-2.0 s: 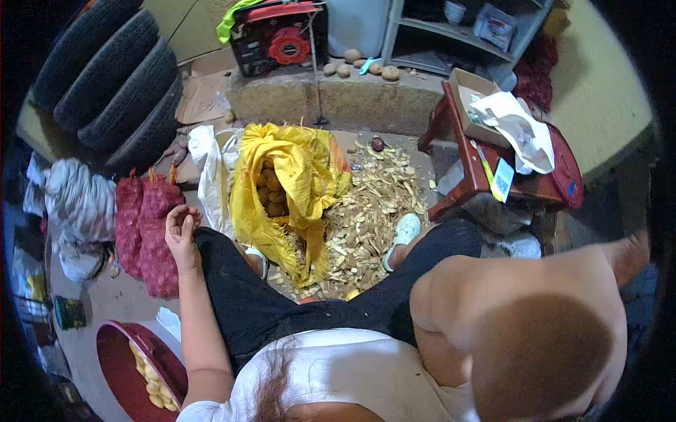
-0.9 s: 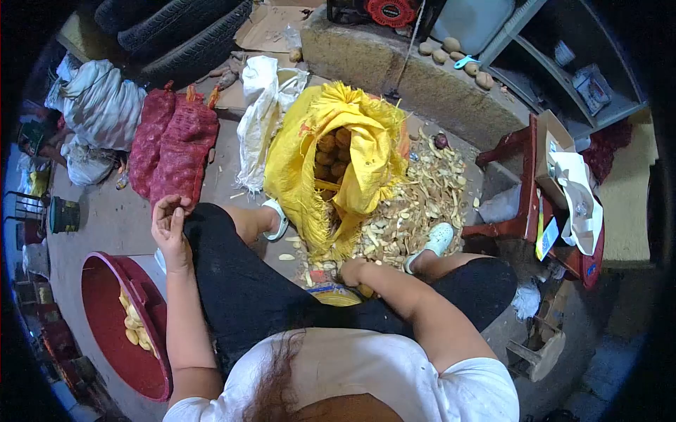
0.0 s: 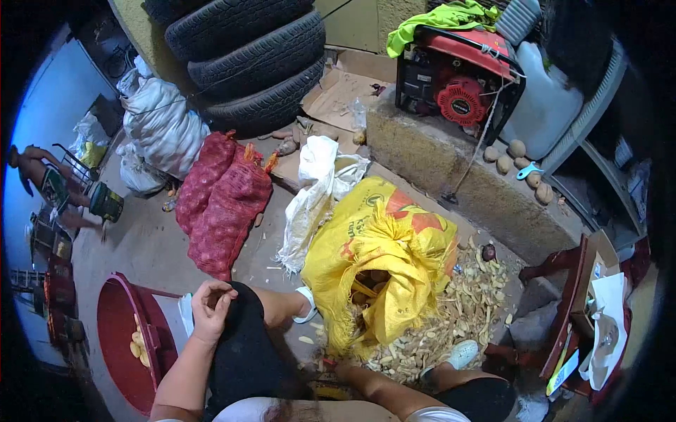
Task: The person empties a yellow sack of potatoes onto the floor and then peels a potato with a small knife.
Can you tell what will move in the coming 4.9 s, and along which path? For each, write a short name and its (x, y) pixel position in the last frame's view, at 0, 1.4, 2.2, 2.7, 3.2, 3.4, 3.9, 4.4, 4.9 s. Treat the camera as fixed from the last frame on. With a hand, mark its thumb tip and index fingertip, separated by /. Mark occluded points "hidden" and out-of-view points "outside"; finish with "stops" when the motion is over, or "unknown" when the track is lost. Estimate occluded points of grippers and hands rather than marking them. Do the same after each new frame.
yellow woven sack: (378, 258) (384, 256) (396, 267) (426, 266) (404, 279) (403, 275) (395, 272) (400, 272) (402, 280)
left hand: (229, 294)/(227, 288) (378, 337)/(378, 328) (384, 307)/(376, 262) (374, 238)/(384, 233) (385, 339)/(376, 329) (391, 330)/(387, 320) (353, 254)/(344, 251) (353, 290)/(350, 287) (367, 328)/(363, 325)
right hand: (339, 375)/(343, 368) (418, 343)/(429, 320) (464, 335)/(467, 325) (530, 316)/(535, 310) (493, 332)/(499, 324) (501, 330)/(506, 323) (448, 326)/(466, 310) (467, 308)/(471, 300) (345, 281)/(364, 280)

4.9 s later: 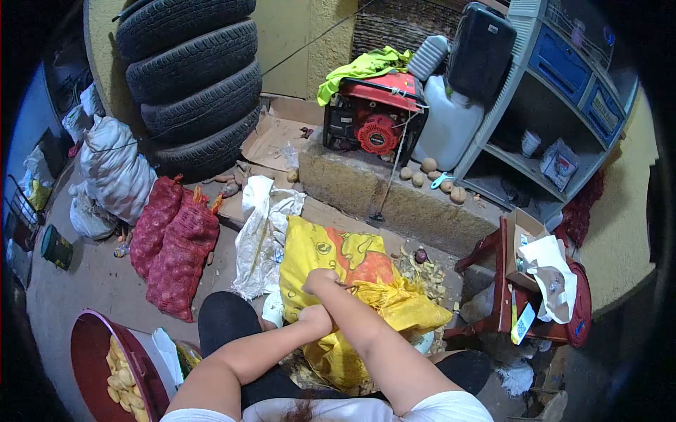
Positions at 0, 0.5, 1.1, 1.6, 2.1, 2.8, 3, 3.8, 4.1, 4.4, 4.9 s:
yellow woven sack: (349, 290) (346, 295) (343, 290) (360, 302) (358, 303) (368, 308) (371, 307) (368, 298) (344, 299) (341, 296) (347, 299)
left hand: (331, 318)/(326, 318) (322, 305)/(316, 307) (307, 259)/(296, 266) (343, 283)/(335, 289) (295, 233)/(300, 238) (311, 229)/(316, 234) (321, 230)/(329, 242) (380, 229)/(373, 246) (381, 335)/(375, 336) (372, 363)/(366, 359) (350, 261)/(329, 270)
right hand: (303, 286)/(318, 284) (314, 288)/(318, 287) (315, 293)/(318, 293) (354, 326)/(362, 330) (358, 347)/(364, 350) (352, 351)/(360, 357) (351, 330)/(353, 340) (350, 268)/(346, 262) (379, 285)/(381, 292) (340, 304)/(355, 310) (343, 322)/(352, 327)

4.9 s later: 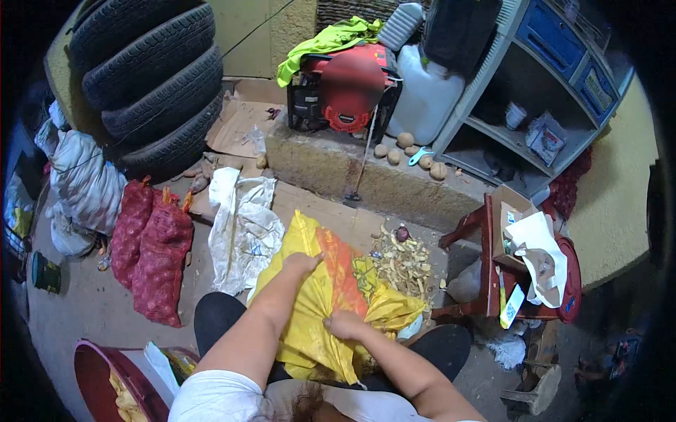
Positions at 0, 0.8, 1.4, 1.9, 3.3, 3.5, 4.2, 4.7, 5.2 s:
yellow woven sack: (325, 295) (336, 306) (333, 306) (336, 305) (305, 301) (315, 301) (344, 311) (344, 292) (341, 298)
left hand: (325, 254)/(305, 264) (325, 228)/(318, 245) (303, 280)/(298, 285) (307, 290)/(304, 294) (340, 293)/(332, 306) (361, 291)/(357, 300) (317, 311)/(302, 293) (327, 276)/(314, 263) (335, 266)/(333, 259)
right hand: (324, 321)/(334, 323) (326, 302)/(322, 306) (484, 261)/(487, 264) (481, 260)/(486, 261) (314, 255)/(313, 256) (343, 259)/(338, 259) (390, 250)/(377, 246) (379, 241)/(368, 238) (368, 253)/(362, 250)

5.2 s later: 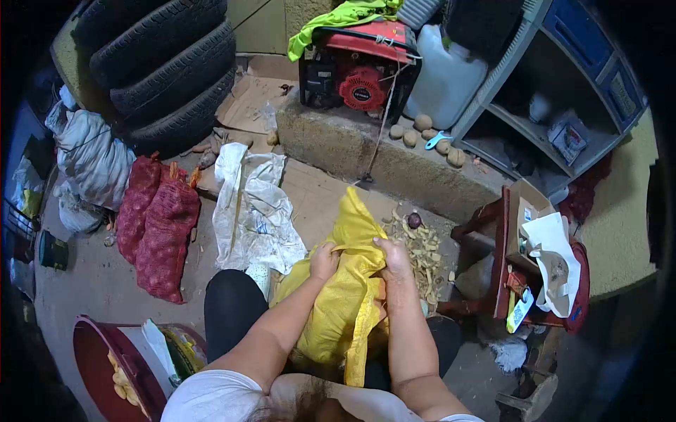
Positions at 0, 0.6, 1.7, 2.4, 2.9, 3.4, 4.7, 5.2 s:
yellow woven sack: (343, 285) (351, 245) (367, 269) (379, 203) (331, 200) (316, 122) (211, 155) (224, 149)
left hand: (340, 250)/(338, 242) (326, 208)/(334, 199) (405, 267)/(414, 263) (376, 299)/(359, 191) (289, 46)/(210, 16) (226, 97)/(199, 79) (223, 192)/(185, 174) (219, 186)/(197, 181)
right hand: (375, 240)/(369, 235) (401, 196)/(388, 181) (376, 296)/(390, 266) (425, 235)/(391, 189) (378, 262)/(427, 191) (424, 158)/(412, 145) (509, 328)/(501, 327) (517, 321)/(516, 320)

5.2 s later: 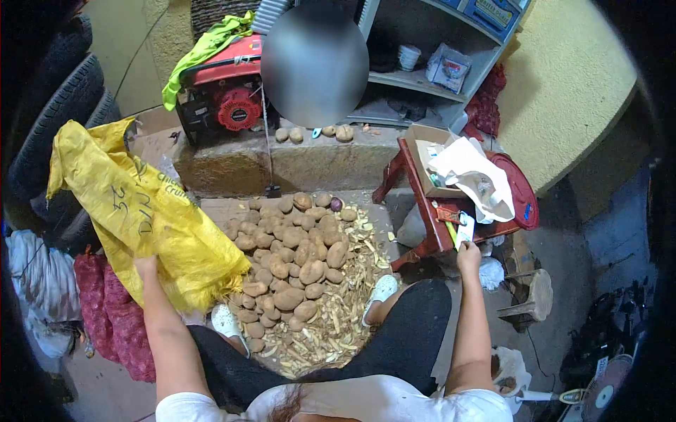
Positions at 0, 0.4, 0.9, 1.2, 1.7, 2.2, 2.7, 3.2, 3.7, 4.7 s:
yellow woven sack: (143, 216) (152, 199) (167, 162) (166, 191) (175, 209) stops
orange peeler with grater: (448, 213) (448, 213) (459, 207) (438, 202) (369, 222) (366, 230) (357, 235) (348, 238) (331, 256) (306, 245)
large brown potato: hidden hidden hidden hidden hidden (282, 291) (279, 305) (283, 270) (251, 285) (289, 282)
left hand: (151, 251)/(132, 255) (129, 173)/(127, 175) (175, 179)/(163, 187) (209, 189)/(198, 181) (236, 255)/(229, 248) (287, 306)/(288, 291) (289, 309)/(284, 298) (266, 269)/(279, 261) (237, 279)/(266, 269) (275, 266)/(291, 265)
right hand: (462, 243)/(461, 243) (445, 225)/(450, 220) (451, 216)/(457, 210) (432, 207)/(437, 207) (374, 222)/(377, 208) (375, 217)/(369, 210) (358, 224)/(359, 216) (352, 238)/(344, 230) (330, 255)/(322, 250) (293, 251)/(313, 237)

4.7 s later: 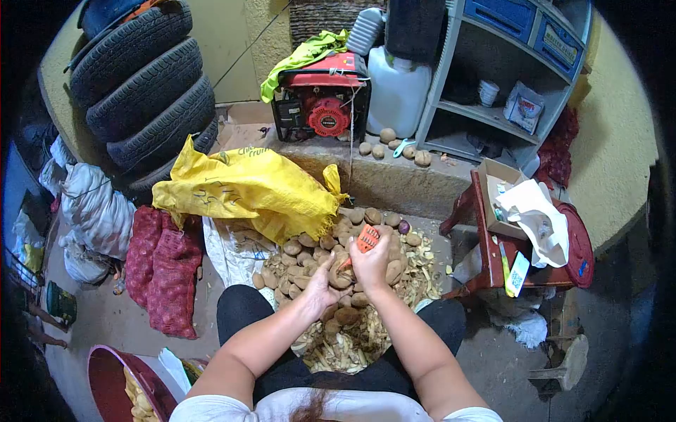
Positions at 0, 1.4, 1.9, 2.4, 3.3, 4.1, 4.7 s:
orange peeler with grater: (365, 242) (361, 244) (372, 243) (377, 250) (392, 248) (361, 251) (373, 246)
large brown potato: (340, 272) (341, 277) (353, 286) (358, 301) (347, 278) (346, 280) (358, 293)
left hand: (332, 254)/(347, 258) (335, 259)/(348, 265) (348, 268)/(358, 273) (357, 284)/(363, 281) (336, 264)/(352, 267) (340, 261)/(356, 261) (348, 273)/(359, 273)
right hand: (353, 239)/(374, 231) (349, 245)/(369, 229) (365, 245)/(381, 243) (368, 250)/(375, 252) (391, 236)/(386, 237) (351, 250)/(368, 238) (366, 246)/(379, 247)

